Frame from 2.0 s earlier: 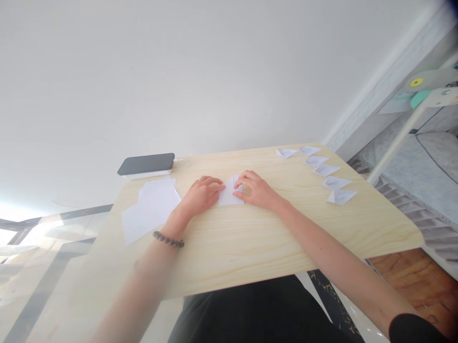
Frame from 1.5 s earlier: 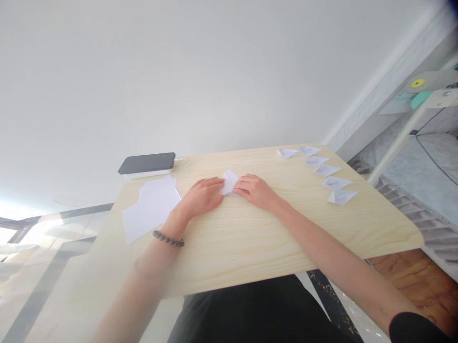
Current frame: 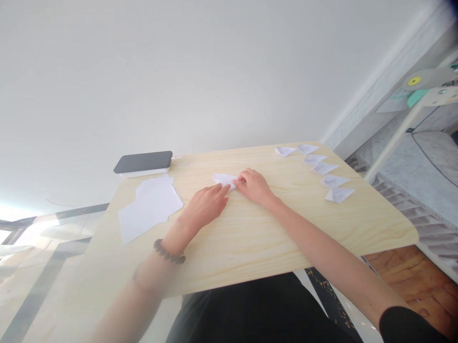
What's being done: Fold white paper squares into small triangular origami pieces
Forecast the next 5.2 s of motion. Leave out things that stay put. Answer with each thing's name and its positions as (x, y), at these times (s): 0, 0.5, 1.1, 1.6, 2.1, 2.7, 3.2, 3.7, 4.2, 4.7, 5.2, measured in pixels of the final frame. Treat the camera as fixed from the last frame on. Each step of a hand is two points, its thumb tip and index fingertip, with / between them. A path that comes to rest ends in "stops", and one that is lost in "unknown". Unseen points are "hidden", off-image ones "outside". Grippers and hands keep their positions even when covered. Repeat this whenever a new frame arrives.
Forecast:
left hand: (226, 199)/(230, 190) (225, 199)/(232, 193) (224, 200)/(230, 196) (224, 200)/(230, 195) (223, 201)/(234, 193) (226, 200)/(233, 197) stops
right hand: (236, 181)/(241, 185) (235, 182)/(240, 184) (235, 182)/(239, 183) (242, 185)/(236, 174) (237, 186)/(235, 179) (235, 189)/(234, 179) (237, 190)/(233, 177) (248, 180)/(237, 173) (238, 187)/(235, 178) (238, 189)/(235, 178) (236, 192)/(234, 178)

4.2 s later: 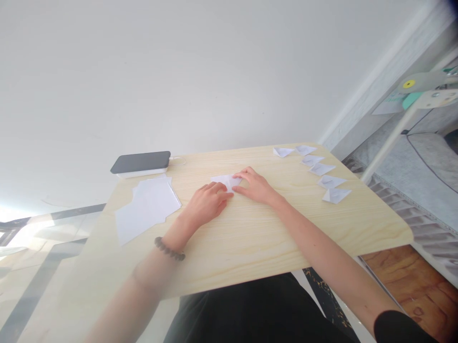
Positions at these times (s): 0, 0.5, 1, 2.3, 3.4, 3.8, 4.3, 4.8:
left hand: (226, 200)/(233, 198) (226, 201)/(233, 198) (225, 202)/(232, 199) (225, 201)/(232, 199) (226, 202)/(234, 199) (227, 198)/(233, 195) (225, 195)/(222, 180) (225, 196)/(220, 182)
right hand: (236, 187)/(234, 178) (236, 190)/(233, 178) (235, 193)/(233, 178) (238, 188)/(234, 179) (250, 178)/(238, 175) (236, 187)/(234, 178) stops

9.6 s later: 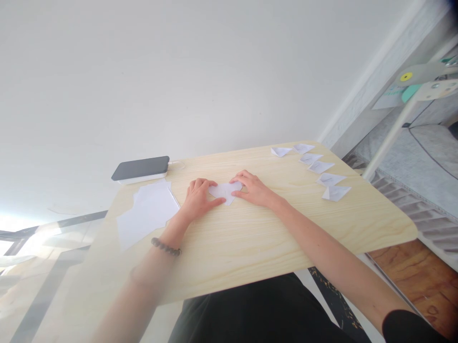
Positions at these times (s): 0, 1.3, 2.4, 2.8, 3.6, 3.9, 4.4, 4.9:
right hand: (234, 193)/(231, 185) (234, 194)/(230, 185) (234, 194)/(227, 184) (234, 194)/(228, 180) (238, 186)/(234, 180) (238, 186)/(234, 183) (238, 186)/(234, 183) (241, 182)/(232, 181)

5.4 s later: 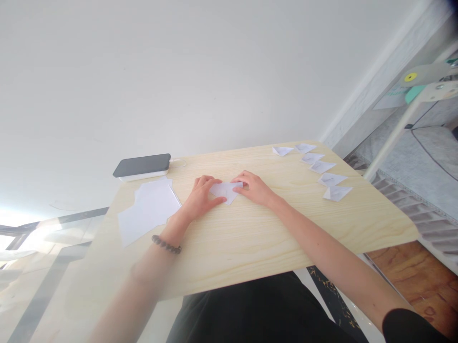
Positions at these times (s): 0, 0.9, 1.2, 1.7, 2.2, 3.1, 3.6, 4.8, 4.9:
left hand: (224, 199)/(222, 183) (221, 193)/(221, 191) (220, 190)/(220, 187) (214, 193)/(220, 191) (207, 197)/(215, 194) (224, 189)/(222, 182) (221, 185)/(219, 186) (223, 186)/(217, 176) (223, 186)/(216, 176)
right hand: (236, 188)/(231, 184) (236, 188)/(230, 190) (231, 190)/(229, 184) (234, 190)/(229, 190) (241, 188)/(239, 192) (233, 191)/(235, 187) (234, 189)/(233, 177) (230, 186)/(229, 181) (229, 185)/(229, 180)

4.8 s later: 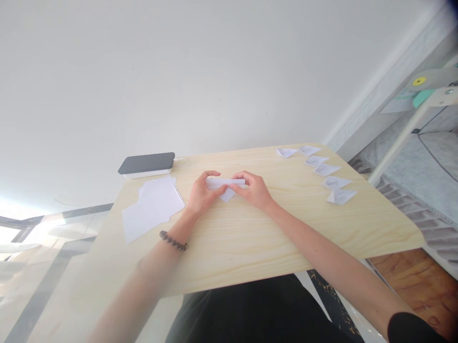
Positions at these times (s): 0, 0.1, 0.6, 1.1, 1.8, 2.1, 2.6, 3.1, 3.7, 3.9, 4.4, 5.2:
partly folded white origami paper: (227, 187) (227, 186) (230, 188) (230, 188) (225, 193) (225, 193) (226, 194) (229, 196) (230, 193) (228, 193) (227, 193) (225, 189)
left hand: (227, 187)/(220, 176) (226, 186)/(219, 175) (224, 188)/(223, 184) (225, 189)/(225, 180) (224, 189)/(224, 184) (225, 190)/(223, 188) (223, 191)/(222, 189) (219, 201)/(226, 192) (216, 196)/(220, 191) (215, 194)/(221, 187) (220, 191)/(222, 191) (219, 189)/(220, 188)
right hand: (233, 186)/(232, 182) (233, 185)/(232, 180) (237, 186)/(235, 179) (237, 187)/(235, 178) (242, 192)/(232, 173) (242, 188)/(231, 179) (235, 187)/(233, 192) (237, 189)/(236, 195) (240, 187)/(235, 191) (239, 187)/(235, 191) (239, 192)/(235, 193) (240, 188)/(235, 195)

